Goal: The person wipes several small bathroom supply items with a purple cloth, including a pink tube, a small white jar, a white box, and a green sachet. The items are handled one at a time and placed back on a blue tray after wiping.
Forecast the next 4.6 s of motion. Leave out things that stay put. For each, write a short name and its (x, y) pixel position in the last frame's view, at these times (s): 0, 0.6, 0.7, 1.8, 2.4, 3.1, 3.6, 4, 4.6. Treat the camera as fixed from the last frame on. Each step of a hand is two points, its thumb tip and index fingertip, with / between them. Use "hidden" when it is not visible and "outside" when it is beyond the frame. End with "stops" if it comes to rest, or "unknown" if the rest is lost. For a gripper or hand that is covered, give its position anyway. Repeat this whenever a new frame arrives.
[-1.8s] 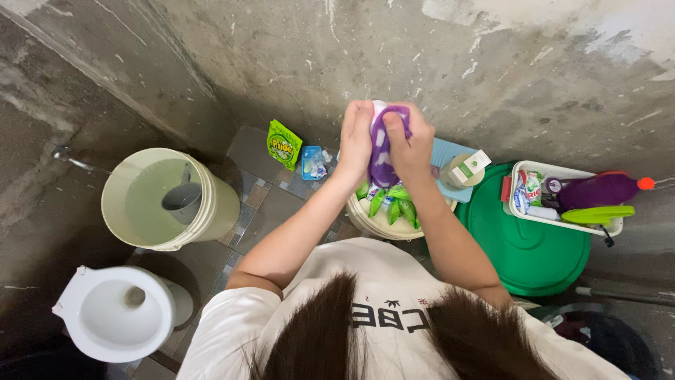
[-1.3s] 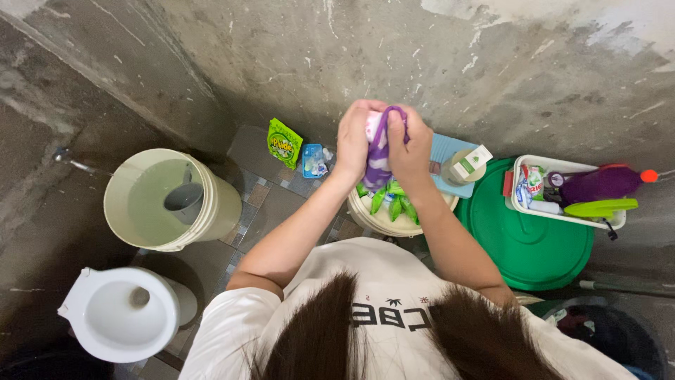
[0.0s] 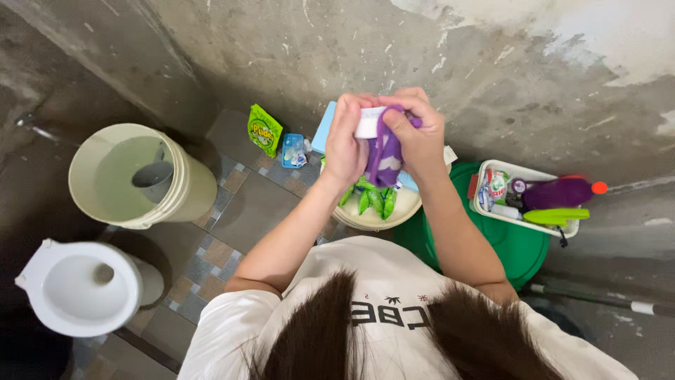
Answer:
purple cloth with white hearts: (386, 151) (386, 146) (390, 145) (376, 141) (376, 140) (341, 186) (375, 189) (403, 157) (335, 111)
small white jar: (369, 122) (377, 108) (367, 113) (355, 96) (359, 105) (308, 116) (272, 124) (272, 124) hidden
white and green carton box: (448, 156) (448, 156) (448, 156) (448, 156) (448, 156) (448, 156) (448, 156) (374, 124) (346, 104)
left hand: (350, 103)/(366, 107) (360, 96)/(369, 98) (361, 97)/(362, 99) (326, 83)/(361, 80) (362, 103)/(357, 90) (288, 111)/(270, 94) (315, 121)/(295, 95) (368, 139)/(358, 115) (316, 94)/(349, 81)
right hand: (379, 116)/(382, 99) (375, 118)/(375, 93) (378, 114)/(375, 91) (358, 110)/(359, 70) (375, 99)/(368, 80) (357, 152)/(346, 152) (408, 162)/(392, 158) (450, 150)/(434, 132) (360, 166)/(342, 142)

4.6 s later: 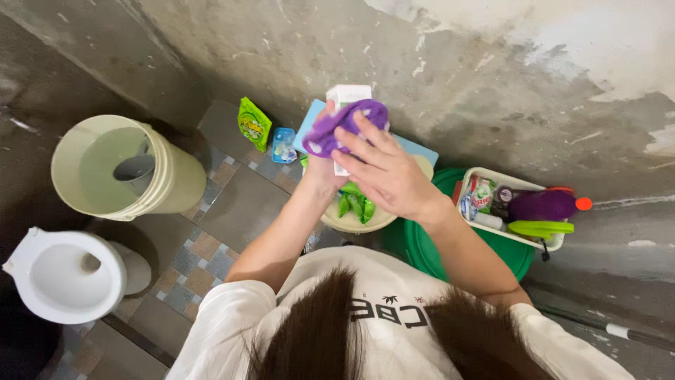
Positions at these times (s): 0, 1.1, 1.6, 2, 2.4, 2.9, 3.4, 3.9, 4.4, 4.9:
purple cloth with white hearts: (343, 127) (390, 161) (393, 117) (419, 126) (406, 143) (407, 99) (361, 86) (329, 92) (333, 97) (335, 92)
white and green carton box: (349, 121) (352, 101) (369, 123) (371, 121) (375, 129) (351, 129) (343, 141) (350, 129) (355, 134) (349, 131)
left hand: (326, 109)/(359, 100) (392, 139)/(351, 88) (369, 137)/(375, 95) (398, 164)/(362, 87) (384, 154)/(364, 97) (398, 155)/(353, 93) (390, 155)/(365, 109) (372, 143)/(366, 106) (371, 149)/(364, 113) (376, 145)/(356, 106)
right hand: (363, 181)/(347, 156) (407, 134)/(407, 113) (382, 125)/(394, 94) (457, 82)/(412, 81) (408, 89)/(405, 80) (421, 59)/(418, 56) (401, 83)/(399, 72) (390, 130)/(389, 113) (399, 121)/(386, 94) (396, 110)/(385, 101)

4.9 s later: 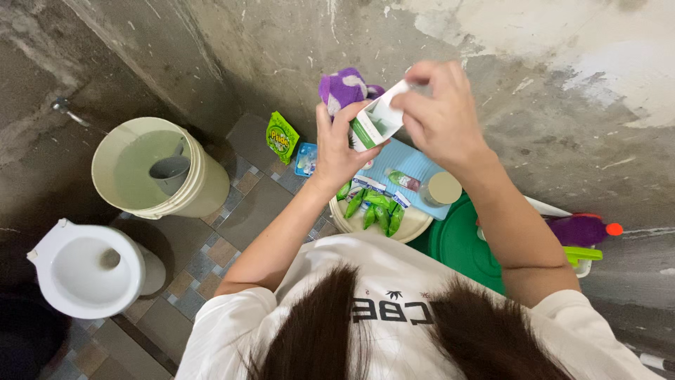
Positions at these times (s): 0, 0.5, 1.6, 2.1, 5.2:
purple cloth with white hearts: (345, 90) (335, 88) (367, 148) (368, 115) (415, 127)
white and green carton box: (377, 122) (370, 117) (384, 137) (403, 151) hidden
green gel tube with white cap: (380, 120) (381, 108) (373, 87) (394, 88) (413, 60)
left hand: (383, 144)/(366, 105) (370, 139)/(359, 97) (381, 147)/(387, 118) (419, 174)/(407, 114) (416, 107)/(388, 43)
right hand: (406, 110)/(396, 100) (395, 109)/(401, 100) (429, 90)/(413, 71) (432, 113)/(415, 108) outside

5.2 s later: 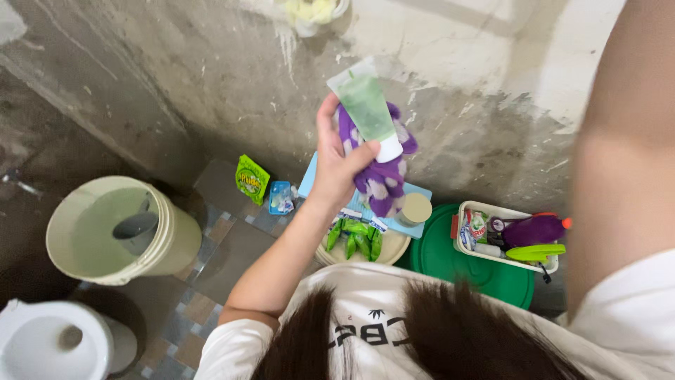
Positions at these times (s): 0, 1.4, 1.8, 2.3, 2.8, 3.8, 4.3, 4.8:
purple cloth with white hearts: (378, 164) (363, 150) (367, 152) (371, 158) (356, 156) (373, 127) (366, 166) (364, 161)
green gel tube with white cap: (366, 109) (346, 142) (342, 142) (338, 143) (338, 147) (338, 156) (298, 135) (345, 159)
left hand: (375, 147)/(343, 96) (321, 151)/(339, 121) (328, 164)/(344, 127) (312, 136)/(326, 127) (336, 138)/(352, 125) (364, 158)/(359, 140) (309, 128)/(311, 120) (328, 134)/(343, 135)
right hand: (508, 17)/outside (361, 162)/(365, 136) (354, 156)/(374, 123) (356, 170)/(378, 127) (344, 175)/(369, 124) (354, 126)/(378, 94) (381, 173)/(391, 134) (359, 146)/(362, 124)

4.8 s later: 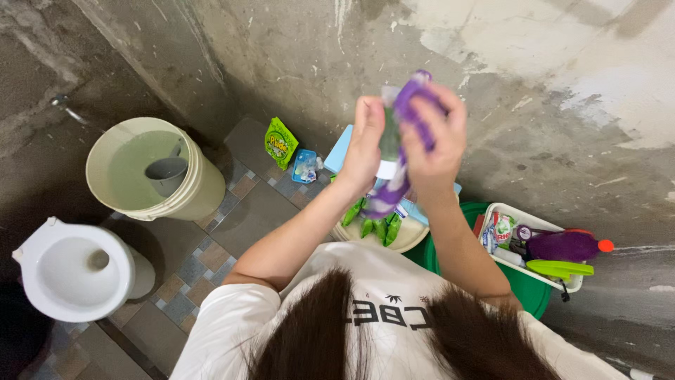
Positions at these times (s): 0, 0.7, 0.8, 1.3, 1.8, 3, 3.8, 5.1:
purple cloth with white hearts: (409, 139) (415, 131) (420, 129) (424, 131) (431, 131) (413, 162) (405, 159) (407, 145)
green gel tube with white cap: (388, 134) (397, 155) (398, 155) (398, 137) (398, 136) (393, 116) (397, 121) (379, 137)
left hand: (375, 103)/(390, 108) (392, 127)/(399, 117) (395, 131)/(405, 122) (389, 124)/(400, 120) (393, 111)/(403, 99) (392, 116)/(385, 96) (383, 107)/(400, 97) (400, 155)/(386, 121)
right hand: (406, 122)/(416, 98) (403, 143)/(410, 120) (402, 128)/(420, 98) (415, 103)/(440, 83) (449, 94)/(456, 74) (426, 122)/(413, 103) (401, 145)/(409, 112) (388, 135)/(396, 115)

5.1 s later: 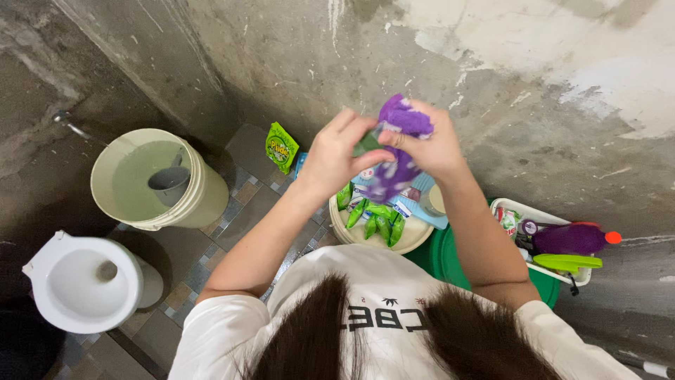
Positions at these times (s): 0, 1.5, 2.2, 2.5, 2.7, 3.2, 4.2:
purple cloth with white hearts: (399, 148) (395, 135) (378, 147) (396, 150) (380, 155) (400, 161) (412, 137)
green gel tube with white cap: (369, 141) (379, 148) (358, 104) (366, 124) (349, 117) (373, 118) (385, 130)
left hand: (391, 159)/(376, 125) (361, 107)/(381, 97) (339, 102)/(369, 95) (369, 134)/(372, 105) (327, 107)/(365, 93) (358, 103)/(379, 94) (393, 138)/(393, 116)
right hand: (379, 139)/(387, 118) (389, 110)/(398, 86) (377, 138)/(398, 104) (391, 103)/(399, 94) (381, 142)/(388, 104) (410, 137)/(410, 122) (404, 118)/(418, 95)

